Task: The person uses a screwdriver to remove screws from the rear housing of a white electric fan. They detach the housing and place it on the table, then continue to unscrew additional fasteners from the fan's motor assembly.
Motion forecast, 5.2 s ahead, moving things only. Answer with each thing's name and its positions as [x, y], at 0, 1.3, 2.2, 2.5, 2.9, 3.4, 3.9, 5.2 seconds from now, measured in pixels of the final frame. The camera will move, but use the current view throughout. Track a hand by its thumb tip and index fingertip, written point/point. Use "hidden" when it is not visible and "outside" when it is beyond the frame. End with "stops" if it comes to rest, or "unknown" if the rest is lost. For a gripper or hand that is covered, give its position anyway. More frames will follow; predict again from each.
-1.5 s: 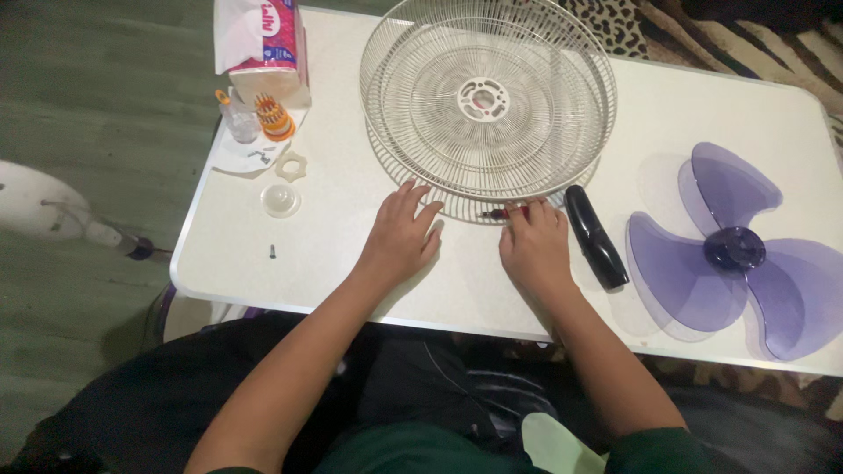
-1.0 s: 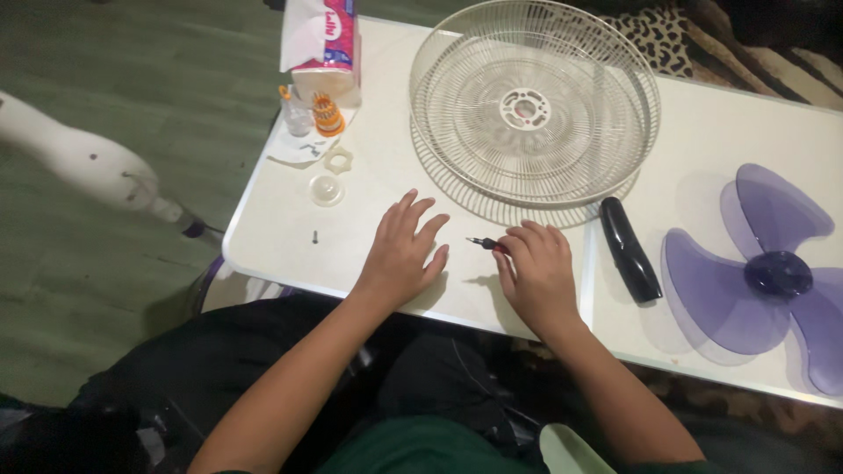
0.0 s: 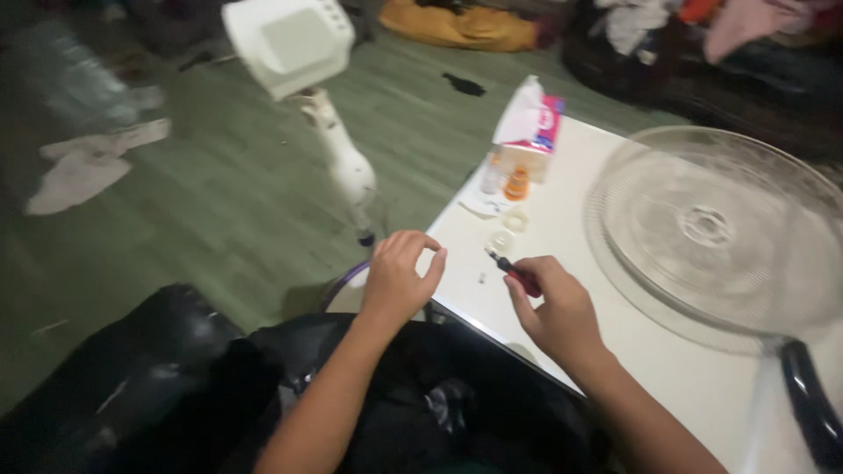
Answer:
red and black screwdriver: [518, 274] [379, 148] [422, 145] [408, 148] [392, 139] [380, 154] [398, 145] [370, 120]
white fan motor head with neck: [300, 76] [304, 127] [262, 113] [269, 125] [282, 113] [269, 79] stops
left hand: [443, 253]/[434, 248] [360, 165]/[354, 162] [341, 135]/[315, 134] [341, 141]/[319, 150] [338, 152]/[310, 128] [293, 156]/[315, 157] [301, 118]/[319, 121] [319, 129]/[327, 129]
right hand: [507, 280]/[517, 270] [368, 155]/[382, 150] [416, 152]/[408, 145] [403, 157]/[389, 135] [399, 151]/[380, 121] [374, 160]/[376, 139] [393, 149]/[392, 133] [345, 127]/[347, 115]

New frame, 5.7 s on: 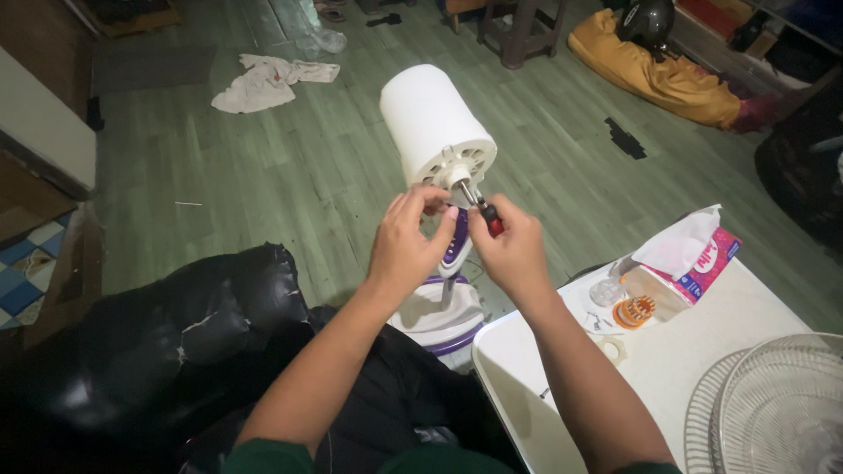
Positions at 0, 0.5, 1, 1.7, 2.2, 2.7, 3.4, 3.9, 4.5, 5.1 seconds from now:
red and black screwdriver: [490, 216] [490, 239] [486, 241] [510, 204] [519, 184] [524, 179] [526, 165] [522, 166] [525, 148] [514, 136]
white fan motor head with neck: [443, 145] [453, 156] [455, 157] [460, 157] [457, 158] [458, 162] [460, 159] [461, 158] [463, 159] [468, 168]
left hand: [454, 213]/[446, 197] [451, 186]/[437, 143] [448, 186]/[444, 168] [453, 188]/[449, 169] [460, 190]/[439, 175] [456, 191]/[437, 178] [473, 190]/[444, 170] [467, 187]/[443, 174] [466, 179]/[452, 124] [464, 199]/[463, 139]
right hand: [473, 211]/[483, 222] [475, 233]/[486, 241] [470, 236]/[481, 245] [492, 204]/[512, 180] [511, 189]/[527, 168] [525, 186]/[545, 159] [534, 159]/[544, 137] [527, 165]/[534, 152] [530, 140]/[552, 109] [518, 115]/[527, 100]

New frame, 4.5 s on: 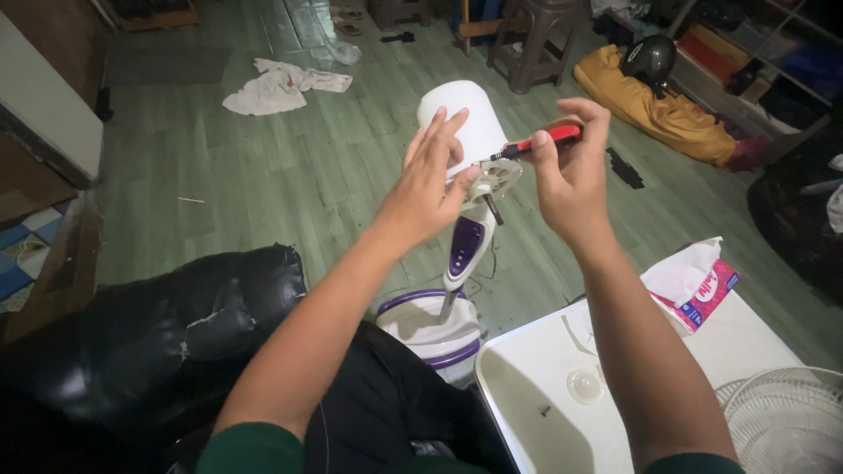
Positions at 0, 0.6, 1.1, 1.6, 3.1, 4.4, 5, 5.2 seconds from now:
red and black screwdriver: [533, 142] [523, 129] [512, 133] [496, 135] stops
white fan motor head with neck: [472, 150] [477, 158] [472, 150] [476, 165] stops
left hand: [474, 169]/[464, 114] [471, 188]/[474, 128] [467, 180]/[451, 110] [467, 194]/[472, 136] [468, 194]/[452, 180] [471, 191]/[450, 179] [464, 190]/[450, 172] [460, 190]/[452, 170]
right hand: [539, 134]/[562, 105] [529, 109]/[538, 95] [514, 119]/[522, 113] [490, 122]/[498, 119] [491, 130]/[497, 127] [493, 125]/[499, 122] [489, 124]/[497, 120] [485, 123]/[493, 118]

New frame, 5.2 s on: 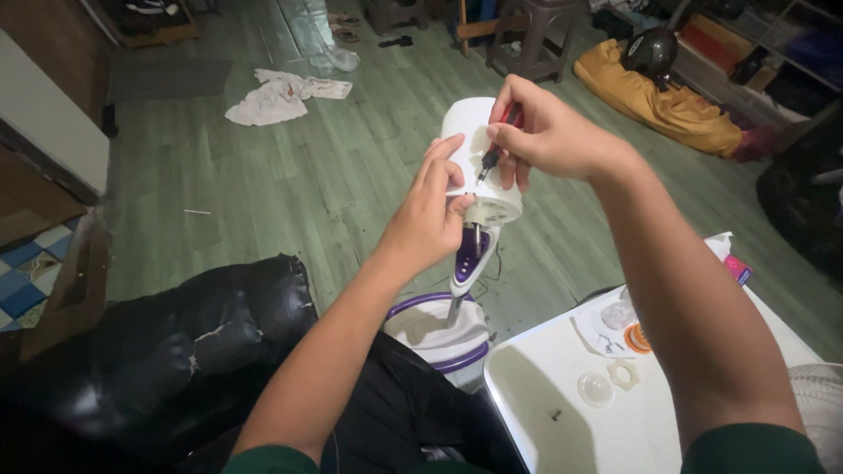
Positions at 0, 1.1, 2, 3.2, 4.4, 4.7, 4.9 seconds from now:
red and black screwdriver: [499, 142] [491, 142] [498, 144] [485, 156] [481, 130] [488, 130] [494, 128]
left hand: [466, 196]/[457, 177] [473, 202]/[462, 183] [466, 203]/[459, 185] [480, 213]/[471, 198] [479, 206]/[468, 188] stops
right hand: [488, 129]/[496, 123] [485, 132]/[490, 124] [492, 146]/[500, 135] [482, 146]/[481, 134] [472, 132]/[467, 108] [471, 124]/[474, 99] [481, 131]/[484, 112]

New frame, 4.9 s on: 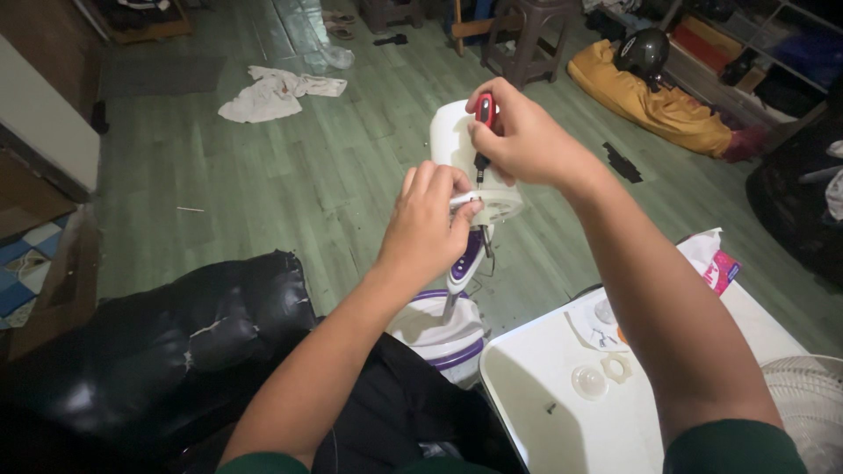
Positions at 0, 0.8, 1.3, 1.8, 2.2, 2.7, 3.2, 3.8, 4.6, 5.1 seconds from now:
red and black screwdriver: [485, 129] [491, 126] [491, 129] [491, 129] [493, 130] [481, 133] [481, 157] [469, 161] [492, 157] [490, 155]
right hand: [471, 132]/[474, 114] [484, 119]/[481, 101] [477, 135]/[482, 113] [477, 135]/[484, 95] [476, 127]/[486, 90] [469, 128]/[474, 111] [472, 123]/[481, 126] [449, 125]/[458, 115] [485, 117]/[493, 119] [483, 127]/[489, 118]

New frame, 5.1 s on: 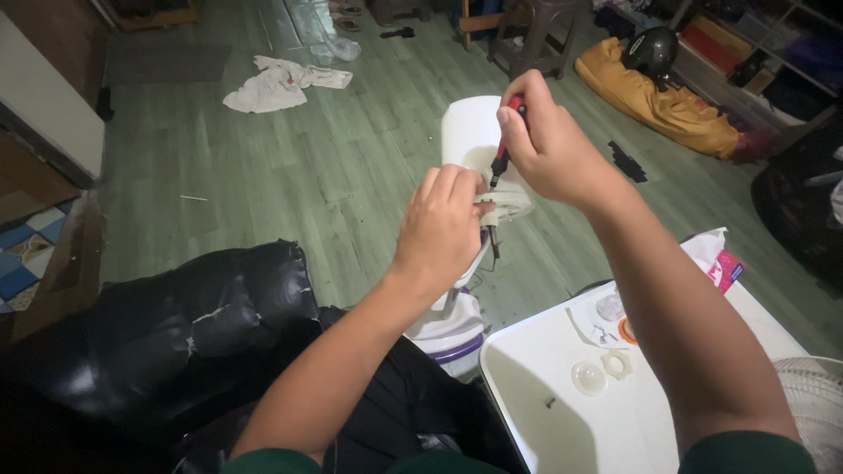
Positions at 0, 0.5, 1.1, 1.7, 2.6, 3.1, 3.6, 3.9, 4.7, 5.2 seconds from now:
red and black screwdriver: [506, 142] [502, 142] [550, 133] [549, 297] [530, 343] [534, 354] [539, 365] stops
white fan motor head with neck: [481, 161] [478, 158] [481, 147] [455, 165] [434, 146] [440, 147] [451, 156] [443, 152] [433, 109] [441, 241]
left hand: [481, 207]/[480, 191] [485, 200]/[477, 185] [466, 203]/[465, 162] [488, 241]/[465, 206] [485, 223]/[475, 197] [486, 231]/[485, 206] [497, 223]/[488, 205] [496, 222]/[487, 207] [519, 193]/[491, 164] [484, 287]/[479, 264]
right hand: [500, 114]/[506, 104] [503, 117]/[511, 105] [583, 117]/[570, 123] [545, 306]/[550, 299] [524, 359]/[527, 351] [486, 270]/[490, 255] [459, 270]/[454, 255] [460, 263]/[460, 247] [468, 285]/[485, 233] [545, 442]/[537, 406]

